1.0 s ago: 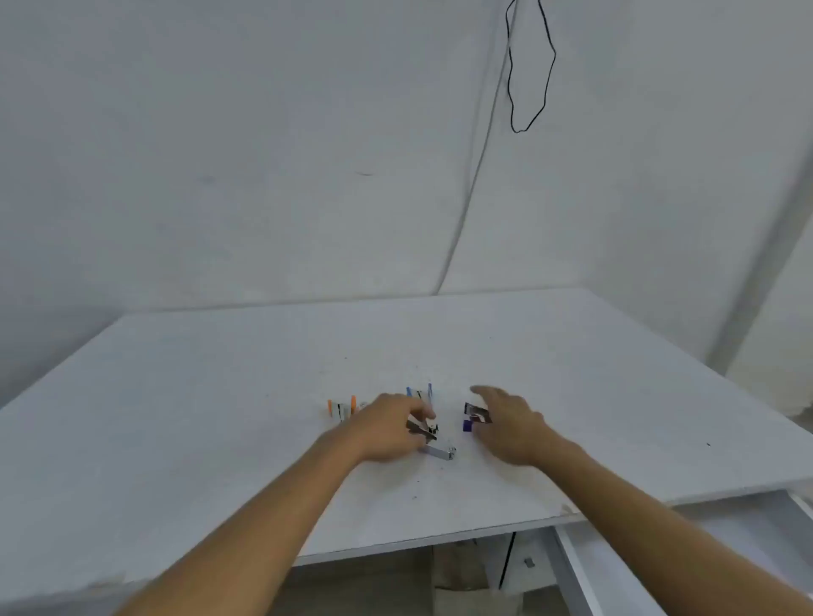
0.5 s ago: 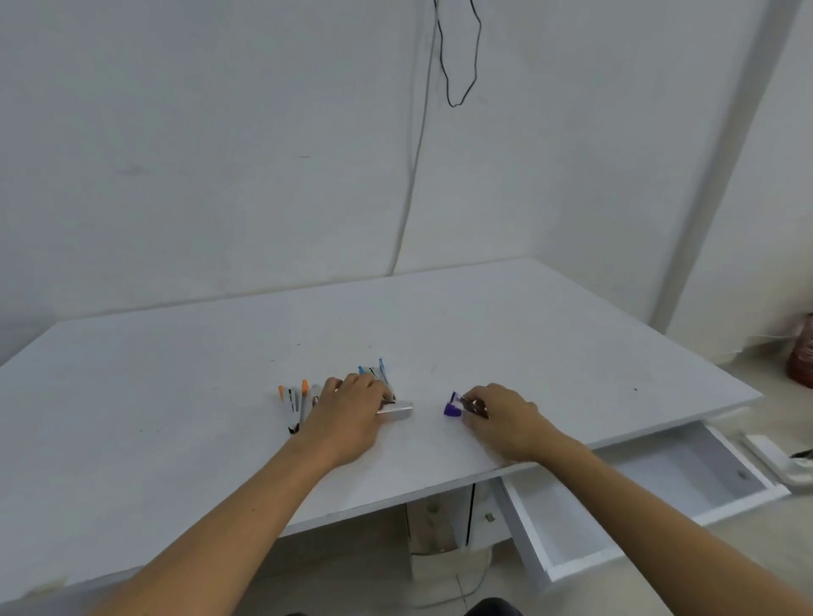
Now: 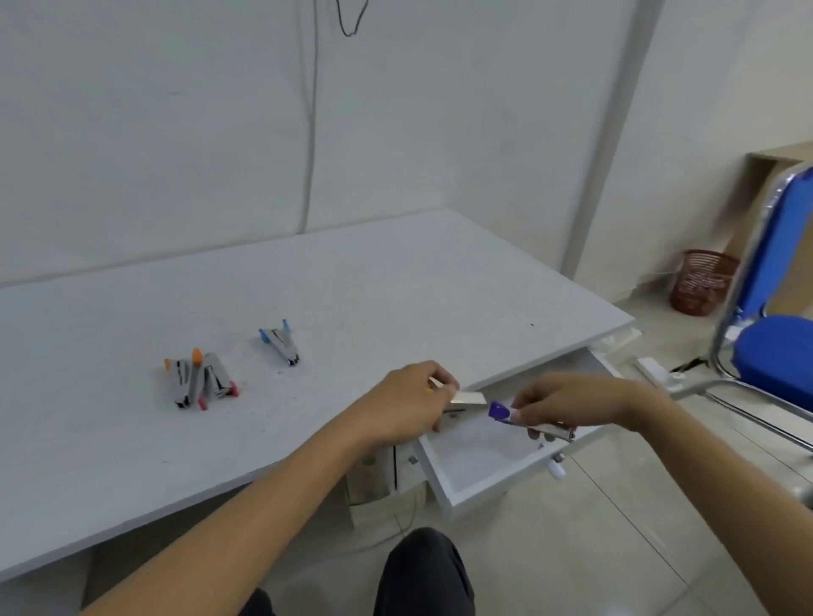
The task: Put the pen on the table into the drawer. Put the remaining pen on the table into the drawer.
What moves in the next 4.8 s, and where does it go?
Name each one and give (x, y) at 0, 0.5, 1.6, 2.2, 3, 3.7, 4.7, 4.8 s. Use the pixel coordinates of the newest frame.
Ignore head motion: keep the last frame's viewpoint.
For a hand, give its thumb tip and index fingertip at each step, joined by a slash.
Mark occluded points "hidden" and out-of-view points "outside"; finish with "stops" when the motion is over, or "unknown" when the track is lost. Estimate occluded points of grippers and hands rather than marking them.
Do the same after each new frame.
yellow-tipped stapler: (460, 400) (473, 437) hidden hidden (461, 453) stops
purple-tipped stapler: (523, 419) (486, 422) (487, 432) stops
pink-tipped stapler: (216, 380) (216, 380) (216, 380) (255, 358) (384, 383) (489, 440) (510, 421) (510, 421)
blue-tipped stapler: (281, 343) (281, 343) (281, 343) (313, 349) (472, 312) (536, 396) hidden hidden
left hand: (453, 381)/(459, 387) (467, 449)/(476, 418) (272, 387)/(287, 371) (265, 378)/(263, 383) (385, 368)/(406, 373) (493, 449)/(495, 435) (466, 401)/(494, 394) (428, 392)/(455, 381)
right hand: (513, 415)/(519, 430) (511, 419)/(493, 400) (336, 396)/(331, 369) (305, 368)/(316, 352) (468, 310)/(446, 326) (538, 398)/(552, 405) (515, 369)/(501, 371) (481, 365)/(467, 369)

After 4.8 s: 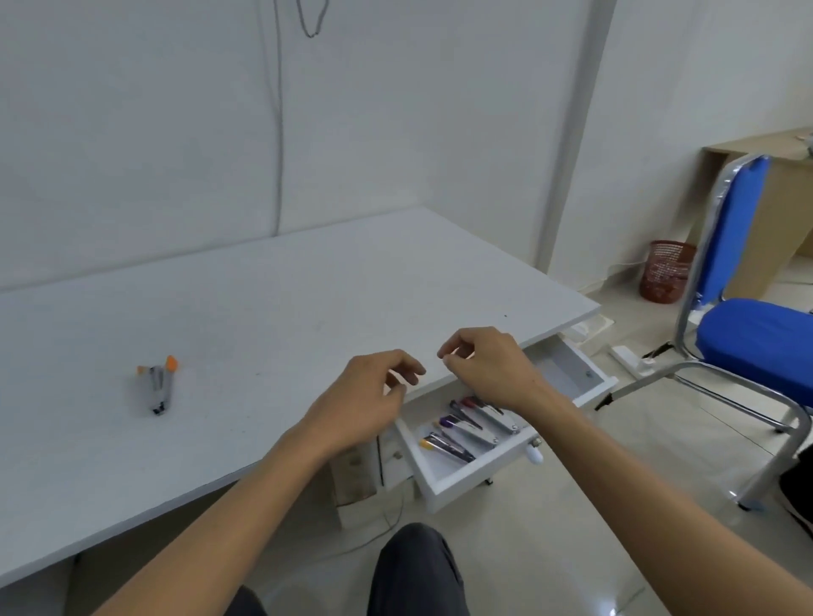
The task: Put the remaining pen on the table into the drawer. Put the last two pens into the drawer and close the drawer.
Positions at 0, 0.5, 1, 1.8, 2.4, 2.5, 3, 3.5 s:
orange-tipped stapler: (159, 385) (159, 380) (230, 369) (536, 383) (549, 379) stops
white desk drawer: (506, 417) (506, 417) (506, 417) (506, 417) (506, 417) (506, 417) (499, 415) (492, 407)
left hand: (401, 384)/(427, 371) (181, 391)/(136, 381) (204, 384)/(200, 360) (539, 395)/(538, 383) (532, 395)/(524, 364) (541, 396)/(533, 365) (435, 370)/(436, 344) (411, 364)/(410, 335)
right hand: (452, 355)/(439, 359) (258, 392)/(253, 387) (274, 394)/(269, 386) (581, 385)/(567, 374) (573, 403)/(563, 391) (567, 407)/(559, 396) (509, 465)/(525, 454) (497, 446)/(516, 436)

